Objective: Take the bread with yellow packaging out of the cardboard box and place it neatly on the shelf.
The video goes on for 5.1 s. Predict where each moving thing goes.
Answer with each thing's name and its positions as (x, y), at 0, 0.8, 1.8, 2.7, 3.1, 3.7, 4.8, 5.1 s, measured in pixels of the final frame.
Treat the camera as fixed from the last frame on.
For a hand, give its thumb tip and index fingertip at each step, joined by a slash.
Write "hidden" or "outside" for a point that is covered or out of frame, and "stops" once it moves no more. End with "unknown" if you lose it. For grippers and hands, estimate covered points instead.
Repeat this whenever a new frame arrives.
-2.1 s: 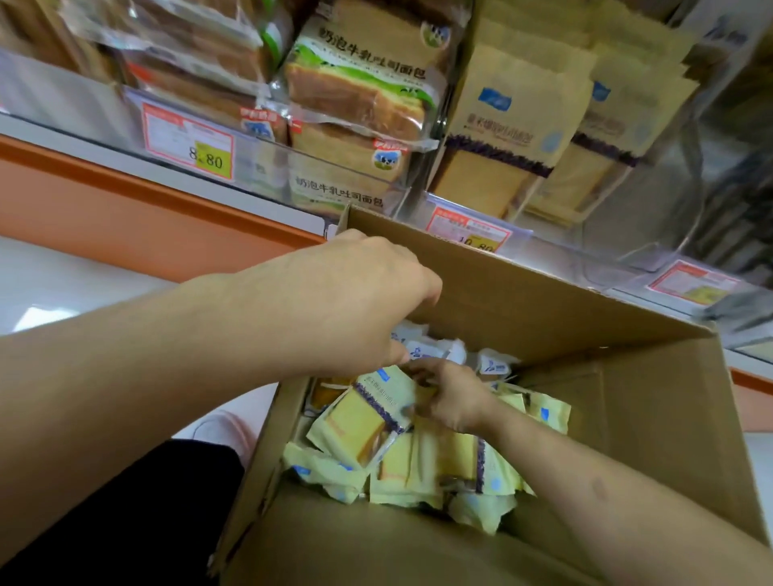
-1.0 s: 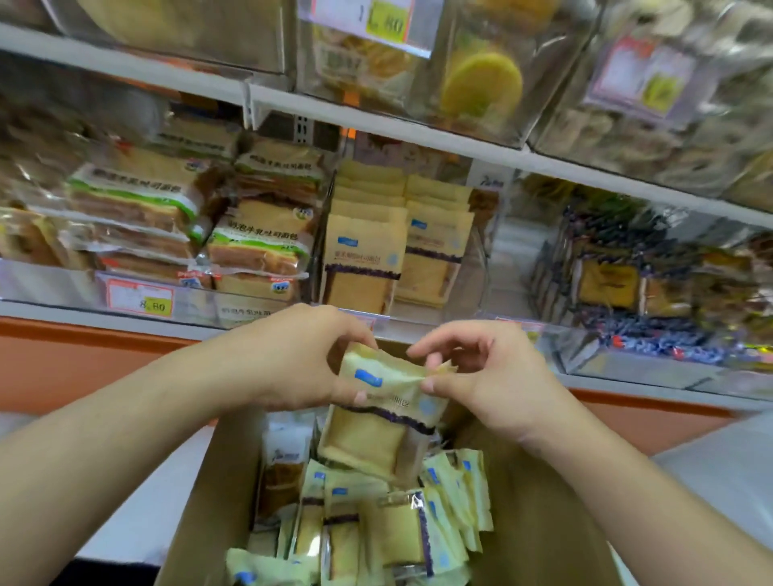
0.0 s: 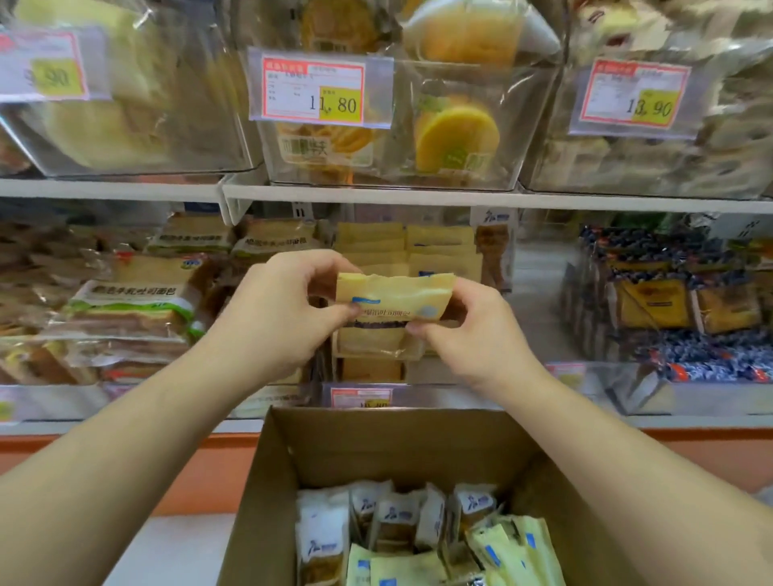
yellow bread packet: (386, 317) (370, 339) (372, 323) stops
yellow bread packet: outside outside outside outside outside (425, 513) (489, 399) (502, 378)
left hand: (358, 305)/(364, 277) (329, 326)/(336, 286) (400, 483)/(409, 424) (384, 547)/(390, 508) (393, 555)/(394, 521) (403, 504)/(397, 485) (442, 432)/(435, 385) (450, 390)/(443, 345)
right hand: (410, 322)/(409, 283) (393, 357)/(396, 328) (452, 471)/(450, 448) outside outside (494, 428)/(489, 393) (541, 368)/(550, 378) (530, 345)/(546, 358)

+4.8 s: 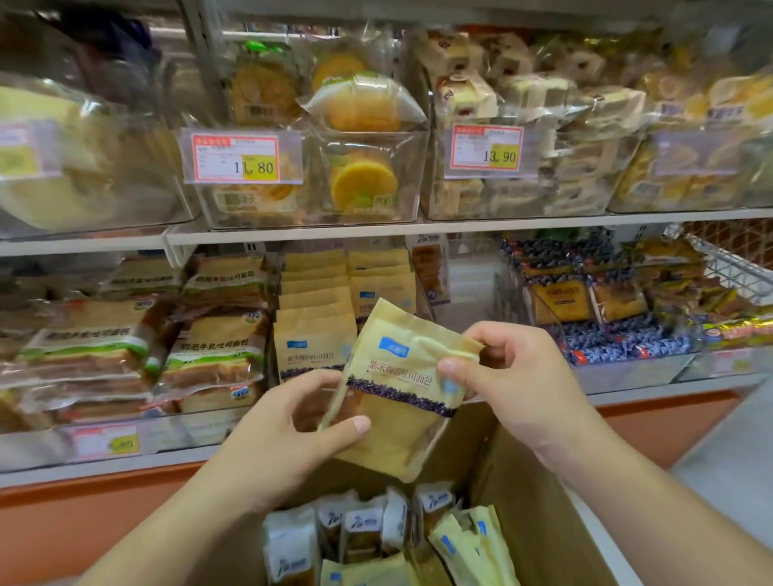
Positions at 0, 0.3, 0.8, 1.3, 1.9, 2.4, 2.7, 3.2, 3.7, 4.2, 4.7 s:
yellow bread packet: (399, 391) (411, 375) (360, 337) (327, 341) (324, 352) (324, 361) (324, 365) (325, 366) (322, 368) stops
yellow bread packet: (372, 574) (372, 574) (372, 574) (372, 574) (372, 574) (372, 574) (372, 574) (372, 574) (372, 574) (372, 574) outside
left hand: (367, 425)/(362, 388) (374, 390)/(365, 353) (347, 355)/(332, 286) (312, 359)/(303, 314) (300, 354)/(285, 308) (298, 373)/(290, 328) (297, 362)/(288, 324) (290, 381)/(293, 338) (300, 358)/(297, 328) (288, 395)/(292, 353) (302, 523)/(318, 474)
right hand: (443, 363)/(449, 370) (435, 345)/(446, 355) (389, 309)/(390, 311) (350, 329)/(352, 318) (344, 349)/(349, 325) (341, 362)/(340, 343) (341, 372)/(342, 337) (343, 375)/(343, 341) (342, 372)/(345, 341) (363, 391)/(379, 376) outside

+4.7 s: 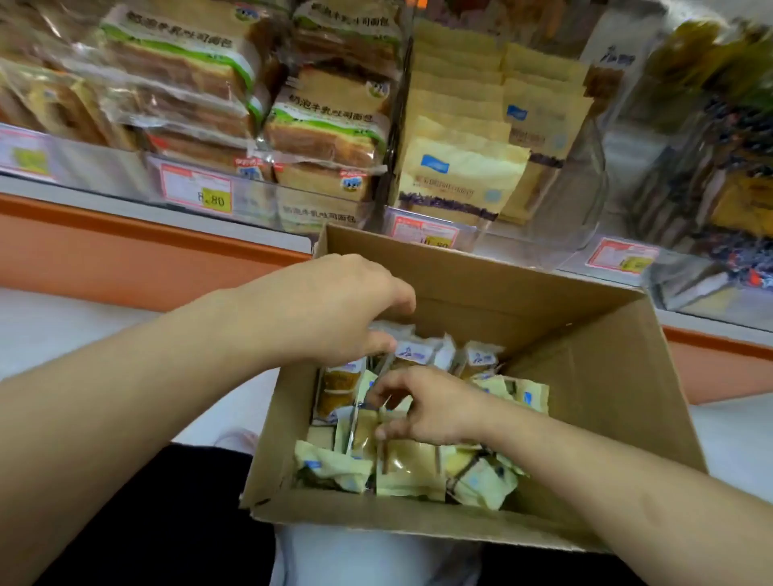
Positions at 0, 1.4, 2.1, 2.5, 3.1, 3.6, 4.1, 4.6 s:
yellow bread packet: (411, 453) (500, 304) (648, 269) (649, 209) (605, 86) (557, 138) (535, 162) (543, 162)
left hand: (405, 338)/(425, 299) (486, 233)/(487, 229) (635, 275)/(680, 214) (621, 206)/(672, 147) (570, 88)/(580, 35) (544, 115)/(548, 83) (525, 125)/(538, 98) (549, 108)/(553, 73)
right hand: (373, 432)/(370, 402) (535, 301)/(558, 287) (676, 176)/(675, 193) (642, 229)/(679, 150) (598, 111)/(647, 51) (563, 157)/(586, 116) (563, 155)/(584, 119) (576, 147)/(606, 111)

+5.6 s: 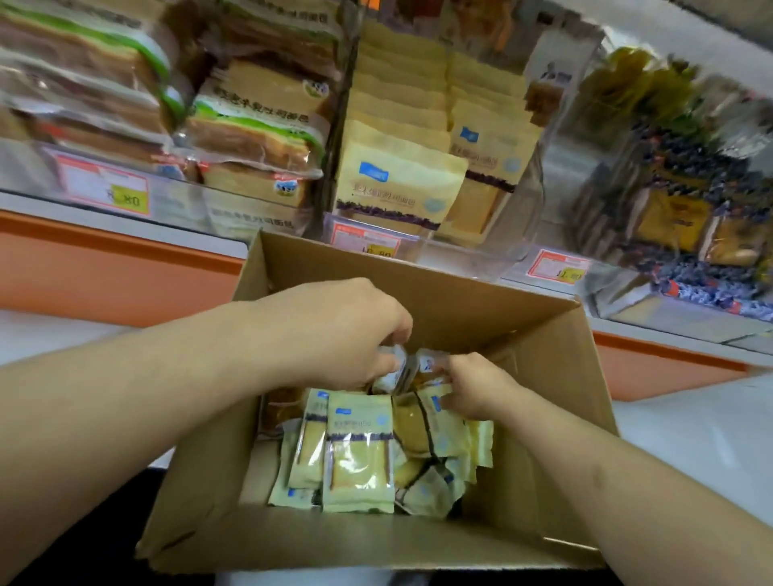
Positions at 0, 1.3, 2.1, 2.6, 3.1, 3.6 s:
yellow bread packet: (432, 420) (524, 347) (579, 137) (501, 159) (494, 175) (477, 199)
left hand: (410, 356)/(414, 336) (506, 344)/(501, 309) (537, 149)/(569, 85) (488, 137)/(493, 93) (481, 148)/(483, 116) (475, 149)/(477, 125)
right hand: (442, 401)/(435, 384) (576, 300)/(564, 287) (575, 166)/(599, 115) (512, 171)/(530, 135) (512, 174)/(539, 140) (495, 193)/(514, 169)

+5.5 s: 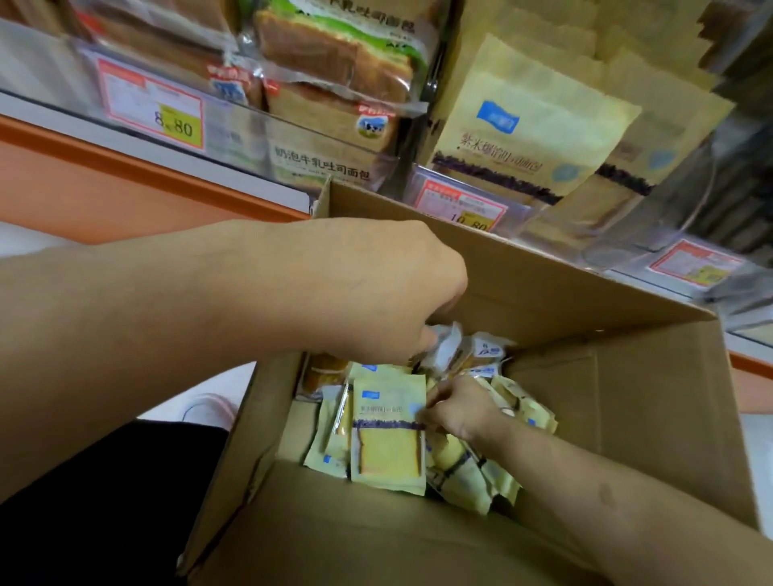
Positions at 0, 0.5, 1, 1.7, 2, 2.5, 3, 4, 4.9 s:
yellow bread packet: (389, 431) (442, 401) (651, 336) outside (739, 126) (657, 150) (643, 181) (638, 199) (638, 199)
yellow bread packet: hidden (516, 428) (516, 428) (516, 428) (516, 428) (516, 428) (516, 428) (526, 452) (531, 420)
right hand: (418, 421)/(428, 421) (491, 398)/(510, 398) (736, 311)/(763, 309) outside (711, 151)/(752, 84) (652, 162)/(690, 98) (660, 170)/(697, 130) (692, 442)/(686, 404) (758, 358)/(729, 369)

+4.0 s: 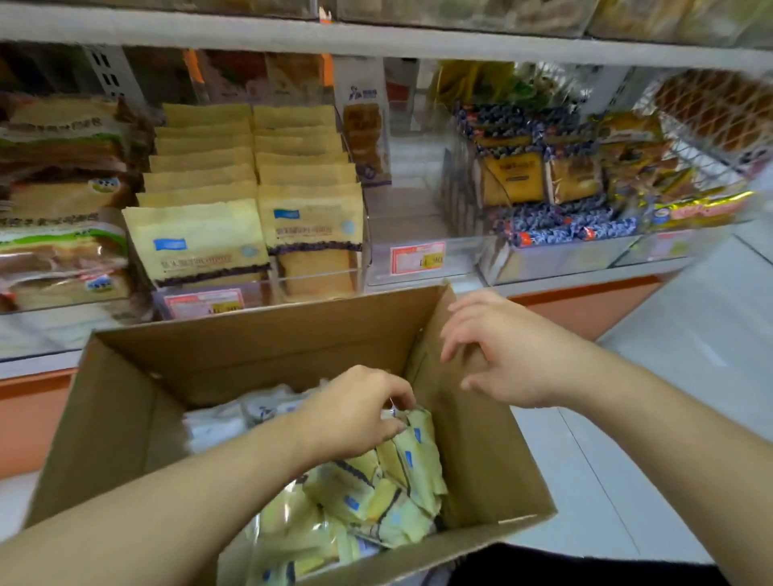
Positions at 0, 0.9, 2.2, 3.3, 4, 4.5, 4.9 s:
yellow bread packet: (405, 459) (378, 430) (301, 233) (321, 215) (315, 237) (316, 248) (318, 247)
left hand: (405, 421)/(414, 403) (376, 379)/(369, 377) (325, 255)/(305, 194) (288, 238)/(268, 175) (280, 209)/(256, 169) (284, 228)/(266, 195) (290, 244)/(265, 196)
right hand: (453, 383)/(440, 357) (445, 305)/(428, 322) (277, 194)/(273, 176) (328, 237)/(332, 176) (335, 226)/(337, 181) (336, 231)/(341, 209) (333, 246)/(340, 209)

